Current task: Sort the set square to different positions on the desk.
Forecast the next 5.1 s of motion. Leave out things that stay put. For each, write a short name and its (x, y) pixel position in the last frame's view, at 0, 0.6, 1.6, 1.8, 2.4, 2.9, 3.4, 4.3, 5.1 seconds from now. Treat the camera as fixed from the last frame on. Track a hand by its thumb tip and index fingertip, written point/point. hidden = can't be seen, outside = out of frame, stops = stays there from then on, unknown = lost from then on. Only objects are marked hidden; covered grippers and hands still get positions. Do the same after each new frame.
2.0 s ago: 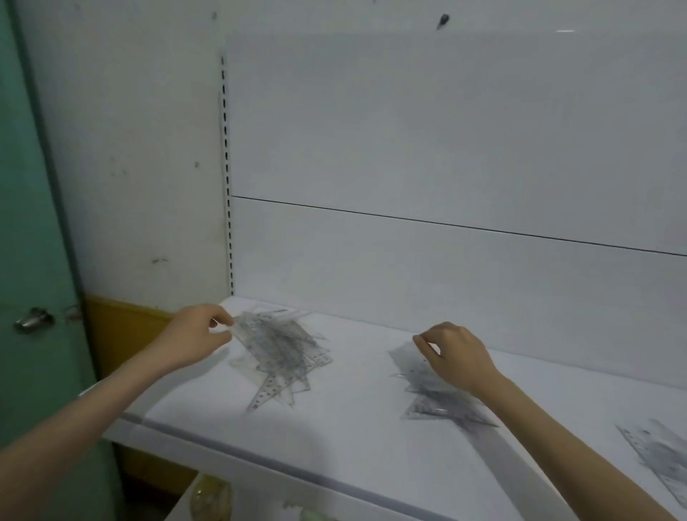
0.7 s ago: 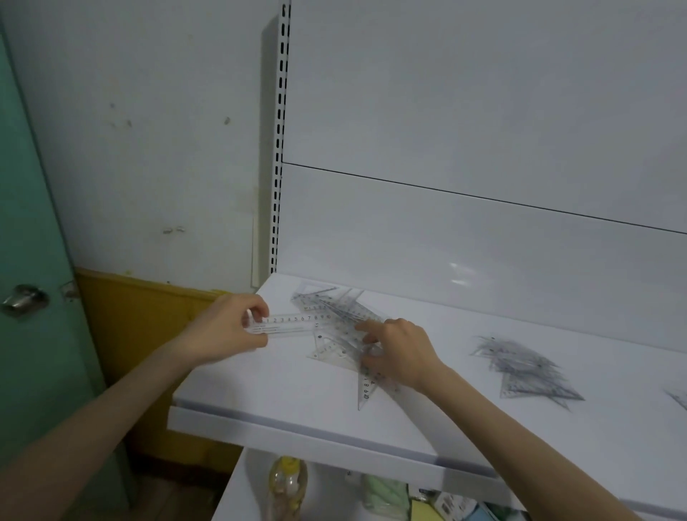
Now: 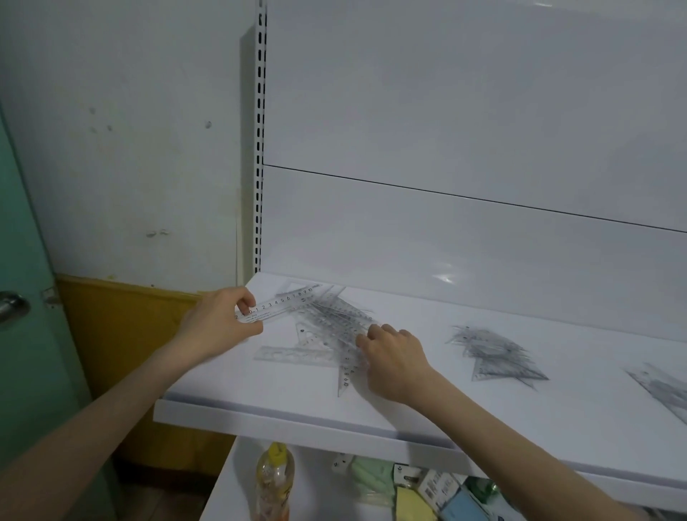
clear straight ruler with black numbers: (279, 304) (383, 299) outside outside outside outside hidden hidden hidden
clear straight ruler with faint markings: (341, 318) (444, 327) outside outside hidden hidden hidden hidden hidden
left hand: (262, 325)/(255, 308) (371, 317)/(366, 305) outside outside outside outside outside (301, 331)/(302, 320) (320, 324)/(341, 313)
right hand: (374, 357)/(363, 341) (481, 358)/(494, 351) outside outside outside outside outside (359, 318)/(365, 316) (397, 340)/(380, 338)

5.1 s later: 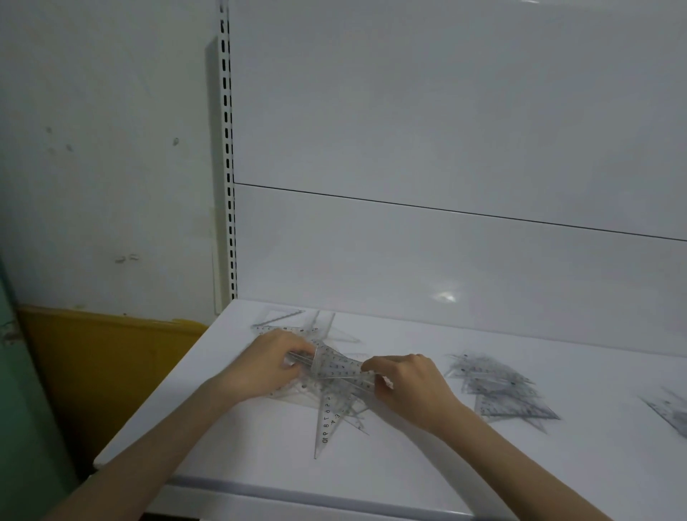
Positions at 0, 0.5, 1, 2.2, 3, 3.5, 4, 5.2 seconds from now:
clear narrow set square with black numbers: (338, 365) (374, 342) (391, 345) outside hidden hidden hidden hidden
clear set square with faint markings: hidden (321, 367) (345, 364) (656, 399) outside outside hidden hidden
left hand: (297, 362)/(321, 349) (309, 381)/(319, 359) (323, 372)/(327, 370) outside/(655, 410) outside (648, 438)/(657, 399) (584, 418)/(566, 398) (290, 378)/(292, 366)
right hand: (385, 379)/(366, 377) (413, 360)/(404, 355) (434, 368)/(424, 361) outside outside outside outside/(661, 358) (373, 385)/(374, 383)

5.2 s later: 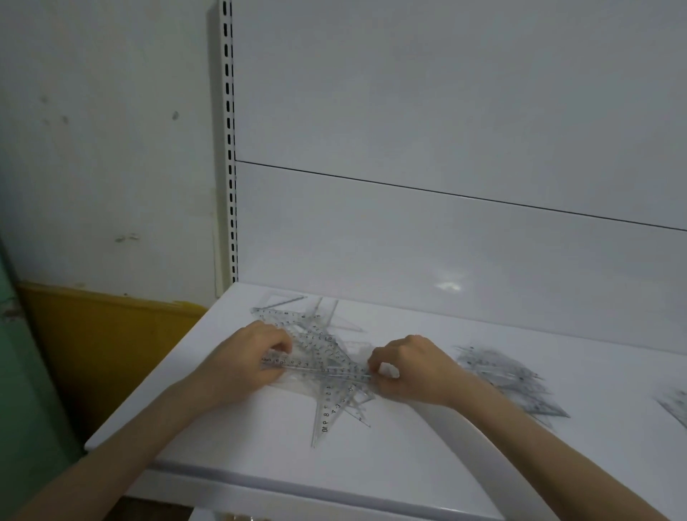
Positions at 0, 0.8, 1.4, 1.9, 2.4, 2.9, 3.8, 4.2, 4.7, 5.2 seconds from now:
clear set square with black numbers: (349, 360) (370, 328) (387, 328) (509, 360) (506, 375) hidden hidden hidden hidden hidden
clear straight ruler with black numbers: (317, 366) (330, 370) (313, 340) (400, 335) (401, 338) (552, 406) outside hidden hidden hidden
left hand: (290, 365)/(292, 353) (285, 376)/(300, 352) (289, 356)/(293, 331) (375, 348)/(371, 326) (370, 357)/(373, 332) (541, 424)/(553, 394) outside outside outside (332, 370)/(320, 351)
right hand: (376, 375)/(377, 373) (413, 352)/(410, 354) (437, 350)/(432, 360) (564, 396)/(559, 405) (553, 424)/(556, 415) (582, 418)/(575, 378) outside outside outside (383, 375)/(373, 347)

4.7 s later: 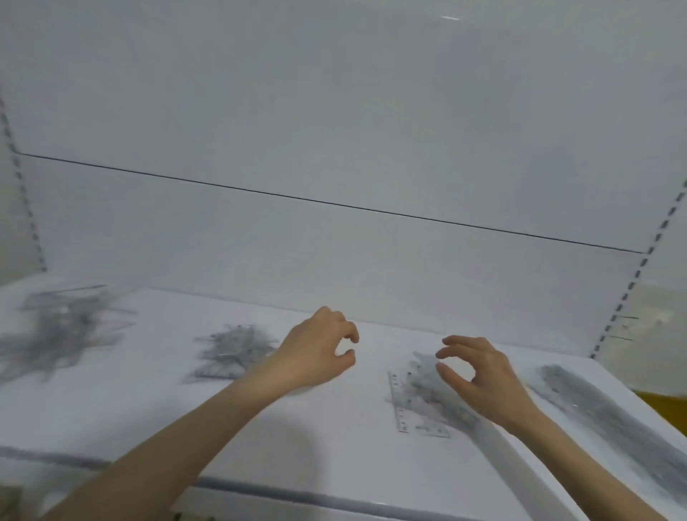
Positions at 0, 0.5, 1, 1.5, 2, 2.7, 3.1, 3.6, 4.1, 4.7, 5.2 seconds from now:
clear straight ruler with black numbers: hidden hidden (114, 355) (169, 333) (159, 328) (188, 334) (239, 336) (490, 386) (567, 400) hidden hidden
clear stencil ruler with faint markings: hidden hidden hidden outside outside (2, 341) (71, 319) (388, 348) (492, 375) (583, 432) (595, 411)
left hand: (355, 341)/(361, 330) outside outside/(2, 328) outside/(28, 326) outside/(6, 354) outside (63, 319)/(79, 306) (359, 380)/(386, 347) (467, 395)/(494, 375) (537, 419)/(565, 404) (478, 403)/(488, 388)
right hand: (438, 366)/(434, 360) (39, 340)/(75, 321) (51, 351)/(68, 332) (117, 343)/(119, 326) (104, 343)/(108, 327) (129, 352)/(142, 334) (184, 363)/(203, 340) (516, 437)/(520, 403) (622, 434)/(624, 451) (651, 460)/(635, 448) (635, 440)/(620, 431)

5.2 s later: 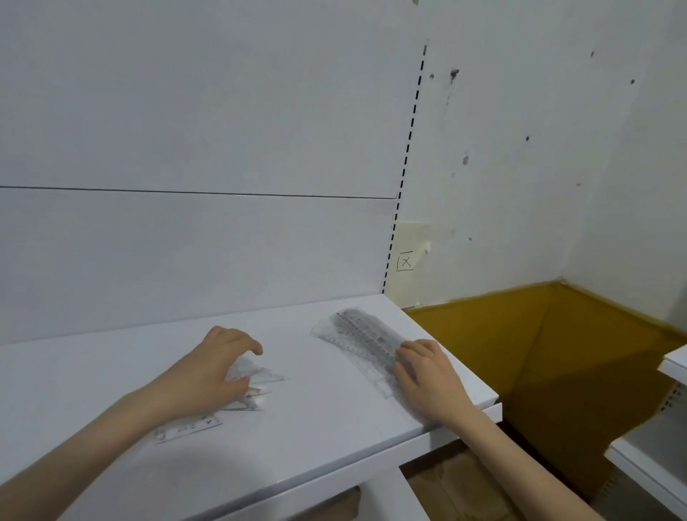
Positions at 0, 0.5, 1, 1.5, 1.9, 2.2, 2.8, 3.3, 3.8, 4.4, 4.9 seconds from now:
clear straight ruler with faint markings: hidden hidden hidden outside outside outside outside (146, 393) (369, 345) hidden hidden
clear set square with faint markings: hidden hidden hidden hidden outside outside outside outside (219, 358) (212, 381) outside
left hand: (245, 381)/(264, 360) (120, 380)/(140, 354) outside unknown
right hand: (395, 358)/(390, 353) (303, 360)/(309, 324) outside outside outside outside outside (173, 434)/(202, 395) (382, 368)/(396, 356) (277, 388)/(275, 344) outside

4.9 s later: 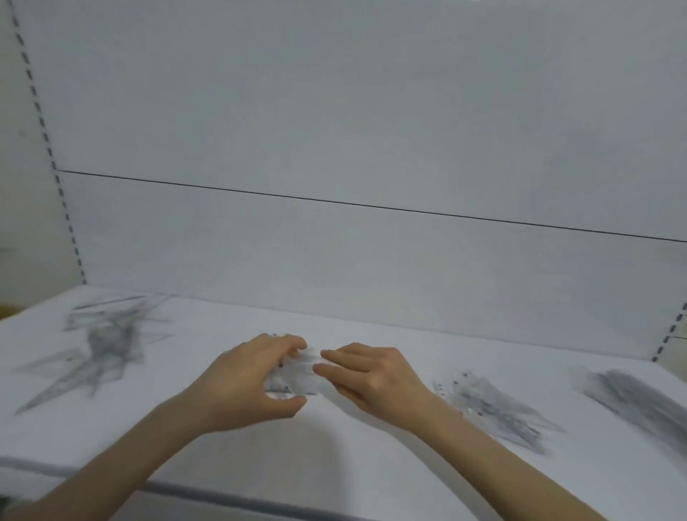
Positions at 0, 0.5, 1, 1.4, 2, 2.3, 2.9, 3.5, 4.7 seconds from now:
clear set square with faint markings: (299, 371) (270, 347) hidden hidden hidden hidden hidden hidden hidden
clear set square with black numbers: hidden hidden (87, 335) (108, 331) (121, 324) (191, 331) (254, 347) hidden hidden
clear narrow set square with small markings: (74, 365) (74, 365) (74, 365) (66, 361) (13, 359) (55, 339) (157, 348) (222, 371) (472, 397)
left hand: (307, 402)/(312, 341) (72, 356)/(80, 332) (39, 377)/(65, 339) (4, 374)/(77, 342) outside outside/(21, 333) (97, 360)/(141, 331) (174, 399)/(212, 360) (404, 401)/(406, 385)
right hand: (330, 369)/(320, 366) (315, 368)/(283, 355) (85, 331)/(131, 333) (133, 340)/(141, 345) (166, 331)/(153, 324) (236, 346)/(225, 326) (280, 353)/(285, 341) (209, 398)/(218, 372) (525, 405)/(490, 391)

